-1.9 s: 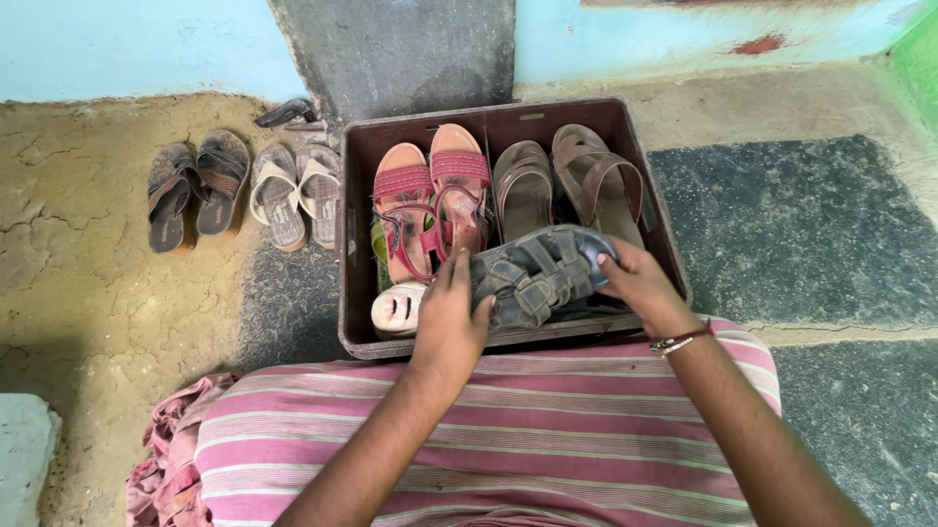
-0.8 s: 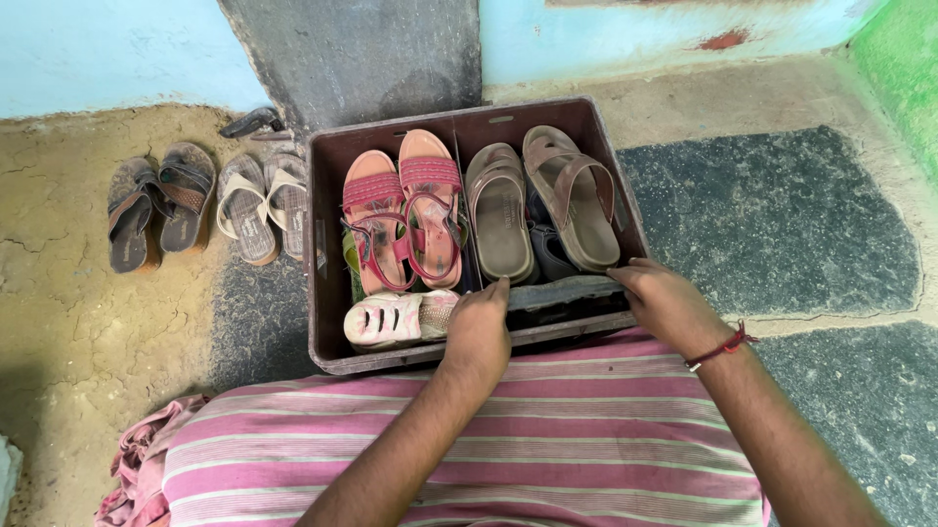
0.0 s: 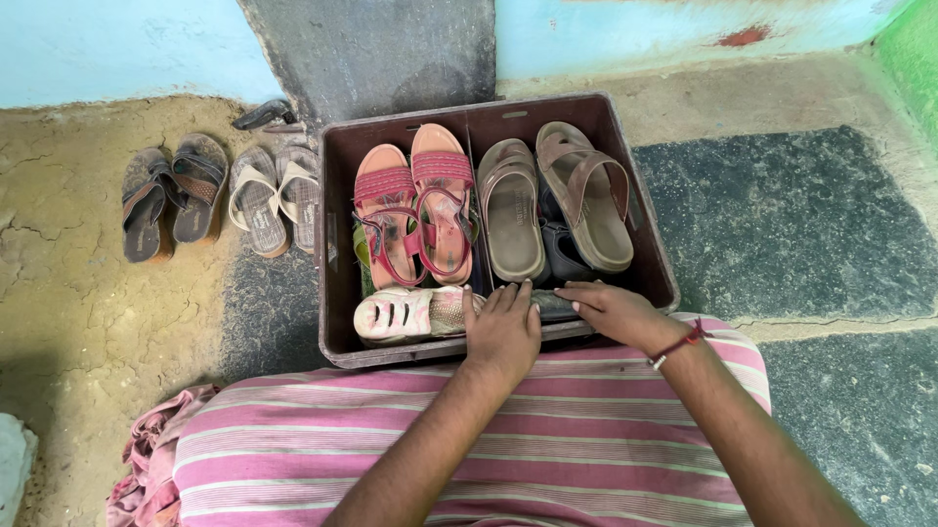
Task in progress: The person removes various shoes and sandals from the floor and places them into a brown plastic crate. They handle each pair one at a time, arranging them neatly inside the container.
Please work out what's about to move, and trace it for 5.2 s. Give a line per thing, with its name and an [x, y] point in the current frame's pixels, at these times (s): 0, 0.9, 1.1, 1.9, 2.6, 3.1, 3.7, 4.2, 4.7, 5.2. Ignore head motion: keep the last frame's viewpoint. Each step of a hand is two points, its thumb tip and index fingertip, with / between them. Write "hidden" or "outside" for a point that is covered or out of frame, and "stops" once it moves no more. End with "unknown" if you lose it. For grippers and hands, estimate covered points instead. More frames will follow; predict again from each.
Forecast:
brown leather slide sandal: [510, 209] [510, 209] [510, 209] [510, 209] [510, 209] [510, 209] [510, 209] [506, 209] [502, 186] [509, 186]
left hand: [533, 312]/[523, 285] [534, 318]/[527, 293] [535, 312]/[528, 289] [534, 318]/[538, 314] [521, 323]/[507, 295] [460, 305]/[441, 246] [460, 307]/[439, 246] stops
right hand: [574, 308]/[556, 290] [571, 303]/[548, 288] [574, 308]/[543, 291] [558, 311]/[538, 294] [561, 294]/[546, 278] [519, 284]/[515, 250] [537, 251]/[525, 229] [539, 218]/[530, 199] [543, 219]/[531, 181] [550, 219]/[539, 196]

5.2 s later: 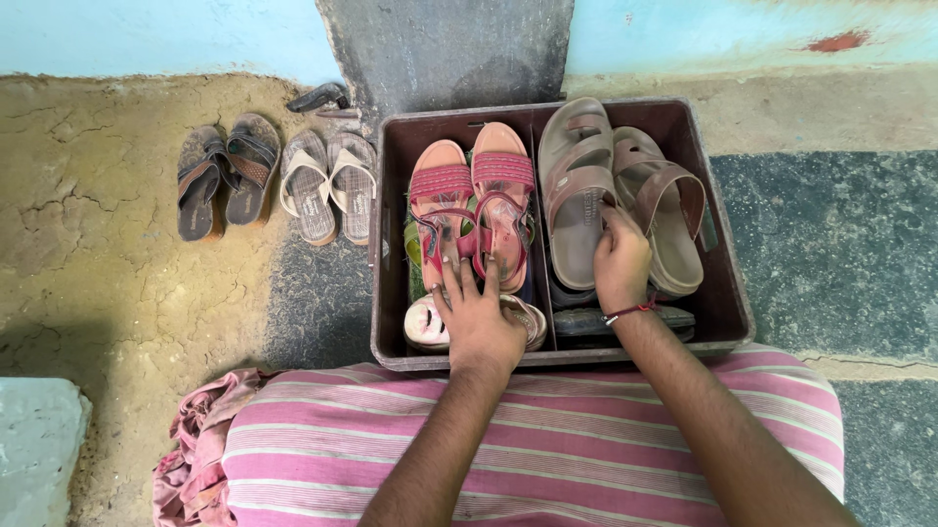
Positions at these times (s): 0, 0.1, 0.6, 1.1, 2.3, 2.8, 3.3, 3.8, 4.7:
brown leather slide sandal: [577, 195] [577, 196] [577, 195] [575, 215] stops
left hand: [505, 313]/[487, 256] [506, 314]/[488, 256] [505, 314]/[487, 258] [505, 315]/[487, 261] [487, 306]/[471, 253] [454, 307]/[438, 253] [353, 285]/[334, 240] [354, 287]/[335, 251] [347, 240]/[339, 214]
right hand: [613, 230]/[603, 205] [612, 229]/[601, 205] [615, 225]/[605, 205] [613, 232]/[601, 212] [601, 269]/[596, 253] [573, 268]/[565, 244] [545, 257]/[534, 232] [509, 247]/[495, 224] [492, 195]/[479, 185]

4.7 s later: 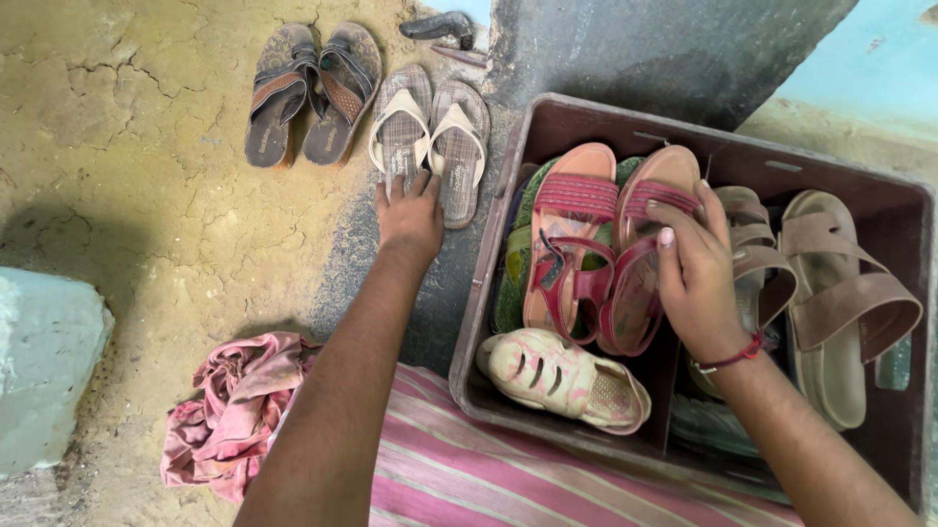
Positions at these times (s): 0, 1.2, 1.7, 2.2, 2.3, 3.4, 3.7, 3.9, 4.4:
cream-strap flip-flop (right foot): [457, 152] [449, 155] [459, 165] [554, 228] [577, 246] [706, 287] [728, 292] [739, 297] [729, 288]
left hand: [436, 208]/[434, 174] [432, 168]/[434, 151] [431, 188]/[437, 157] [502, 261]/[519, 220] [521, 280]/[539, 239] [623, 325]/[647, 275] [625, 308]/[627, 255] [616, 306]/[626, 255] [617, 288]/[627, 250]
right hand: [667, 232]/[651, 211] [673, 248]/[661, 227] [691, 262]/[678, 236] [684, 315]/[667, 294] [684, 322]/[655, 304] [716, 342]/[688, 323] [740, 352]/[714, 327] [751, 358]/[725, 332] [747, 346]/[719, 323]

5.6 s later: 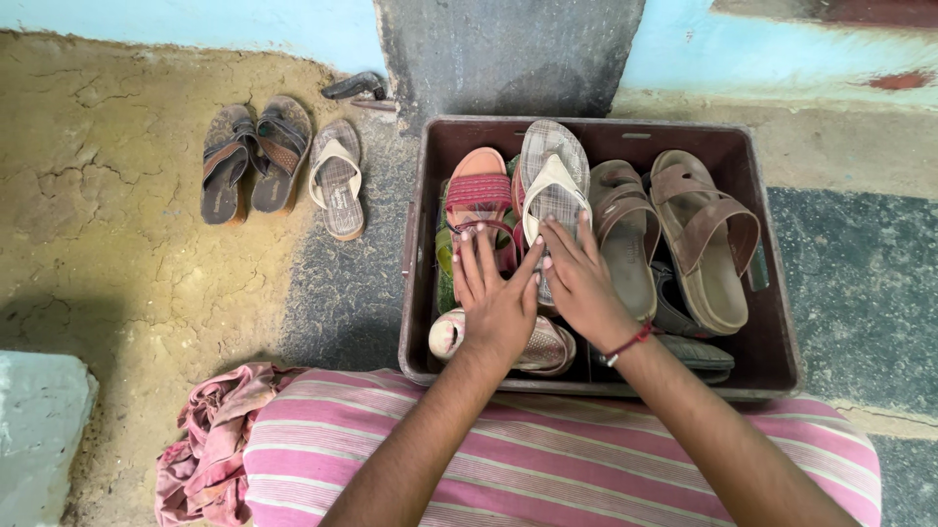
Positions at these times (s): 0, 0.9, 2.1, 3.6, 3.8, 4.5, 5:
cream-strap flip-flop (left foot): [337, 179] [337, 179] [337, 179] [323, 205] [310, 214] [388, 226] [467, 227]
left hand: [534, 275]/[539, 238] [446, 263]/[441, 225] [341, 267]/[327, 239] [323, 239]/[310, 215] [312, 245]/[299, 219] [351, 257]/[358, 231] [436, 272]/[431, 236]
right hand: [549, 264]/[545, 228] [561, 251]/[546, 222] [465, 209]/[442, 182] [456, 224]/[445, 216] [459, 225]/[448, 220] [486, 249]/[466, 250] [487, 299]/[476, 275]

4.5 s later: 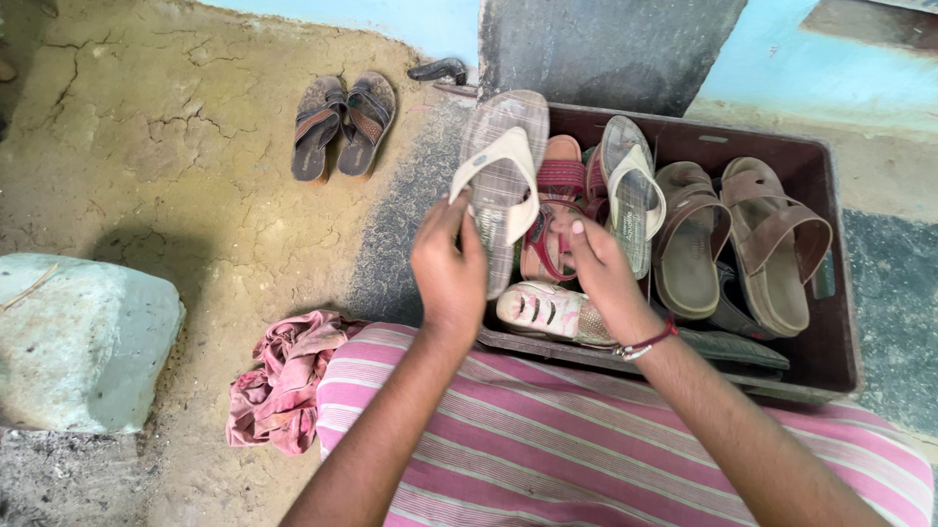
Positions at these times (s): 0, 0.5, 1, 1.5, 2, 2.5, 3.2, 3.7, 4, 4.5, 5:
cream-strap flip-flop (left foot): [498, 187] [564, 198] [562, 190] [557, 188] [552, 194] [562, 191] stops
left hand: [462, 212]/[469, 190] [537, 234]/[534, 201] [553, 231]/[550, 202] [531, 248]/[532, 215] [505, 239]/[502, 209] [392, 236]/[381, 199] [341, 218]/[321, 179] [356, 215]/[340, 179] [359, 188]/[345, 156] [367, 153]/[360, 134] [367, 157]/[351, 137]
right hand: [574, 222]/[551, 222] [572, 267]/[562, 245] [588, 235]/[578, 219] [557, 273]/[556, 232] [547, 268]/[545, 235] [517, 212]/[500, 187] [464, 142]/[448, 124] [460, 143]/[458, 125] [460, 165]/[463, 137] [464, 175]/[452, 136] [463, 173]/[451, 137]

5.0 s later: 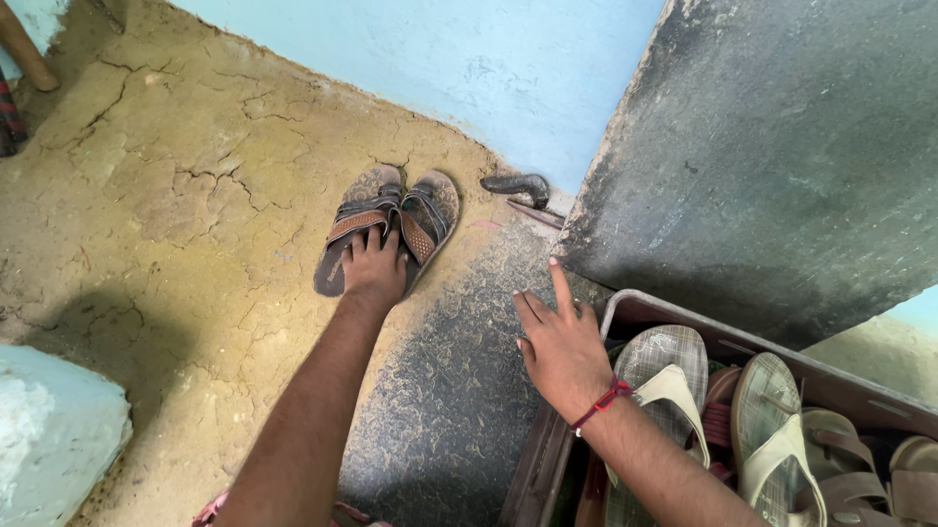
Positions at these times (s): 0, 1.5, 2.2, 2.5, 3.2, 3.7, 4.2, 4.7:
black and brown cross-strap sandal (right foot): [425, 225] [458, 360] [466, 374] [481, 401] outside outside outside outside
black and brown cross-strap sandal (left foot): [359, 228] [382, 360] [391, 370] stops
left hand: [404, 258]/[392, 229] [437, 426]/[442, 375] [434, 442]/[466, 385] [440, 463]/[471, 411] outside/[568, 523] outside outside outside
right hand: [522, 346]/[518, 292] [525, 421]/[525, 398] [530, 439]/[535, 423] [522, 491]/[523, 450] outside outside outside outside

